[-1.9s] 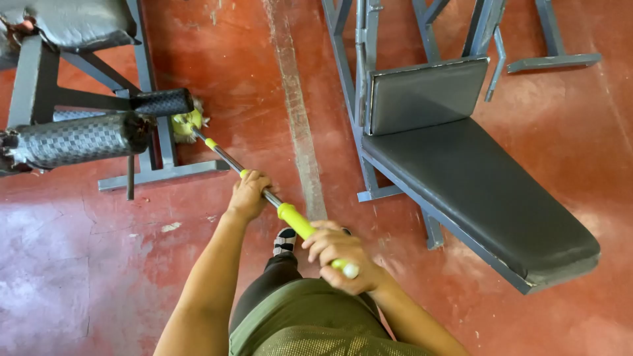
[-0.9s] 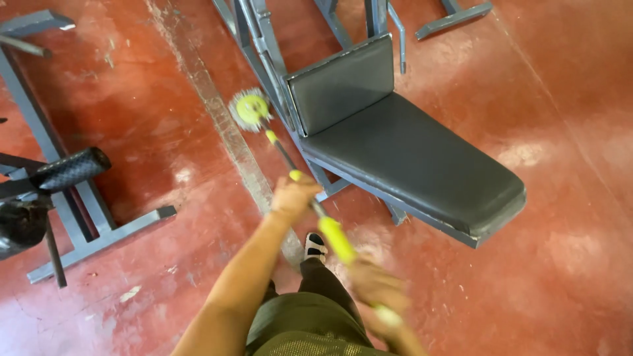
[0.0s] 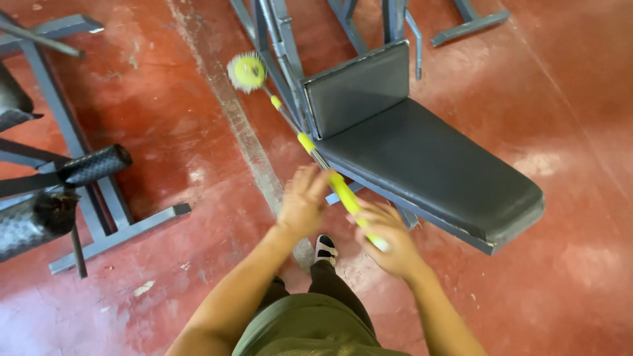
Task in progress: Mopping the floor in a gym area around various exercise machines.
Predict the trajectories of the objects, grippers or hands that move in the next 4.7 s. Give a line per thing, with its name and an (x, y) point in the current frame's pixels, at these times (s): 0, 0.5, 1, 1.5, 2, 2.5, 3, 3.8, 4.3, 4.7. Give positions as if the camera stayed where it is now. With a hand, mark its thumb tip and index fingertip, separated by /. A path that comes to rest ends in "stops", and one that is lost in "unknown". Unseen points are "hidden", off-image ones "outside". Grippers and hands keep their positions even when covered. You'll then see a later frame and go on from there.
yellow-green spin mop: (307, 143) (334, 182) (255, 217) (196, 243) (387, 254) (423, 261) (346, 267) (445, 291) (288, 347) outside
left hand: (327, 207)/(332, 171) (359, 215)/(360, 210) (325, 220)/(315, 221) (227, 237)/(220, 234) (382, 257)/(388, 238) (410, 256)/(418, 249) (335, 254)/(339, 246) (427, 276)/(434, 270) (298, 320)/(299, 307) (197, 339)/(198, 334)
right hand: (354, 238)/(354, 234) (454, 304)/(443, 307) (444, 296)/(422, 295) (266, 309)/(269, 303) (550, 350)/(539, 347) outside/(603, 352) (478, 349)/(465, 349) outside outside outside

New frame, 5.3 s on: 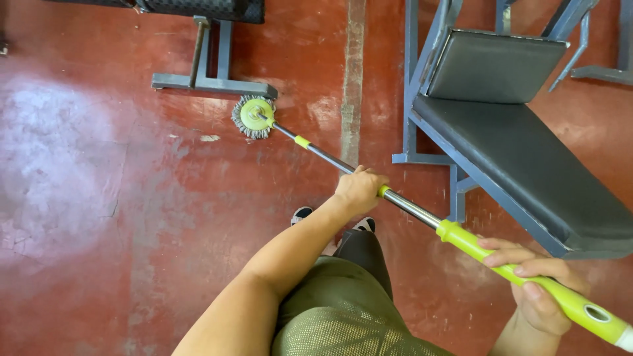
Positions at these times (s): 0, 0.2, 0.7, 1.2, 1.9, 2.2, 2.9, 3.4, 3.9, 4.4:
yellow-green spin mop: (376, 187) (336, 179) (284, 180) (522, 262) (456, 264) (299, 235) (454, 319) outside outside (322, 307)
left hand: (371, 196)/(382, 188) (330, 181)/(337, 176) (282, 179)/(281, 174) (492, 260)/(499, 249) (437, 256)/(437, 249) (292, 230)/(293, 215) (417, 288)/(421, 281) outside (420, 342)/(428, 333) (304, 280)/(302, 271)
right hand: (527, 287)/(516, 275) (447, 256)/(442, 250) (360, 242)/(357, 240) outside outside (390, 321)/(383, 309) outside outside outside outside

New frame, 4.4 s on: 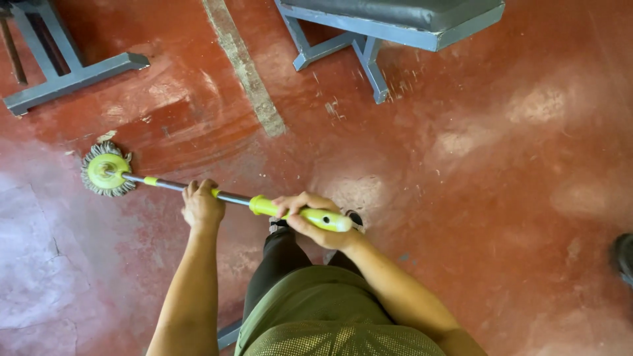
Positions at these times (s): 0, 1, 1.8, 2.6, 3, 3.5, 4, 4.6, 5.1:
yellow-green spin mop: (214, 193) (517, 149) (416, 152) (616, 121) (498, 150) (517, 124) outside outside outside
left hand: (224, 196)/(218, 189) (476, 155)/(483, 154) (373, 162)/(374, 153) (563, 132)/(564, 131) (442, 163)/(441, 154) (460, 141)/(451, 132) (586, 112)/(589, 106) outside (580, 132)/(577, 115)
right hand: (291, 219)/(293, 217) outside (573, 158)/(562, 161) outside outside outside outside outside outside

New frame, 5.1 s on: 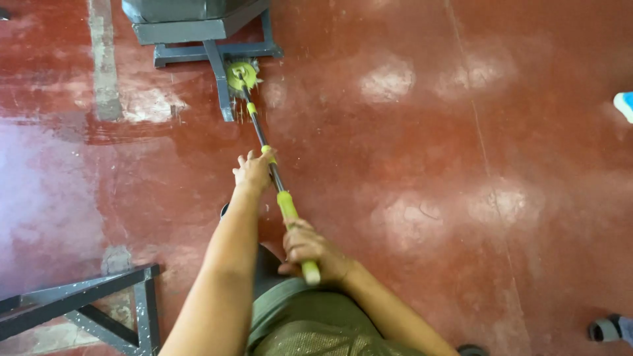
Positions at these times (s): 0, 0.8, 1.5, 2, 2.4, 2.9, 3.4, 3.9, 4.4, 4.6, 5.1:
yellow-green spin mop: (268, 154) (319, 157) (364, 167) (344, 63) outside outside outside outside outside outside outside
left hand: (274, 172)/(278, 154) (356, 197)/(344, 199) (404, 208)/(385, 213) (370, 110)/(358, 115) (342, 52)/(333, 54) (330, 5)/(319, 10) outside outside outside outside outside
right hand: (285, 266)/(300, 260) (351, 269)/(372, 269) (420, 289)/(444, 300) (353, 142)/(376, 144) (311, 21)/(326, 33) outside outside outside outside outside outside

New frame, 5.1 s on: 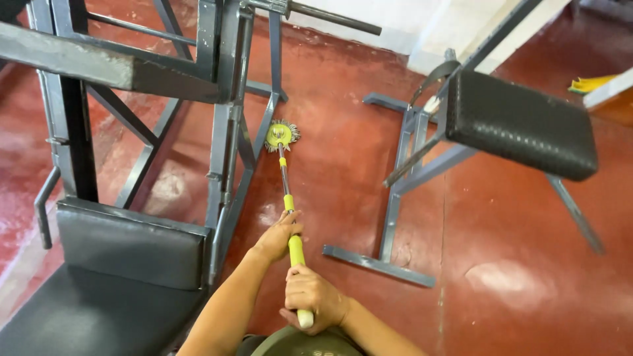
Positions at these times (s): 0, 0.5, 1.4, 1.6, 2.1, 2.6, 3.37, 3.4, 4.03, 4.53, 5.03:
yellow-green spin mop: (289, 203) (302, 182) (235, 294) (245, 260) (295, 149) (287, 170) (281, 204) (282, 198) (321, 45) (315, 77) (304, 209)
left hand: (300, 242)/(299, 239) (311, 217)/(313, 213) (266, 324)/(261, 319) (272, 297)/(267, 295) (304, 191)/(303, 185) (293, 211)/(295, 208) (297, 249)/(292, 244) (295, 236)/(295, 228) (292, 189)/(288, 177) (289, 202)/(287, 194) (305, 258)/(307, 213)
right hand: (283, 311)/(296, 314) (306, 273)/(319, 274) outside outside (279, 240)/(293, 229) (260, 275)/(276, 261) (248, 324)/(251, 325) (248, 309)/(253, 311) (325, 97)/(324, 95) (312, 137)/(310, 140) (280, 262)/(295, 272)

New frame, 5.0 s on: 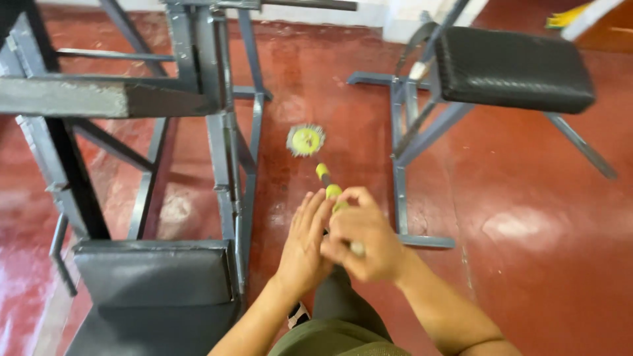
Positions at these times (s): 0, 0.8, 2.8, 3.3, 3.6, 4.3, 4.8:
yellow-green spin mop: (332, 192) (306, 84) (330, 59) (330, 34) (336, 81) (389, 253) (422, 154)
left hand: (338, 242)/(331, 198) (309, 175)/(304, 147) (326, 159)/(324, 130) (297, 175)/(292, 153) (317, 196)/(316, 169) (396, 316)/(404, 304) (386, 265)/(380, 238)
right hand: (322, 247)/(338, 254) (299, 146)/(302, 150) (323, 117)/(334, 124) (323, 85)/(328, 85) (324, 141)/(331, 142) outside (420, 224)/(424, 221)

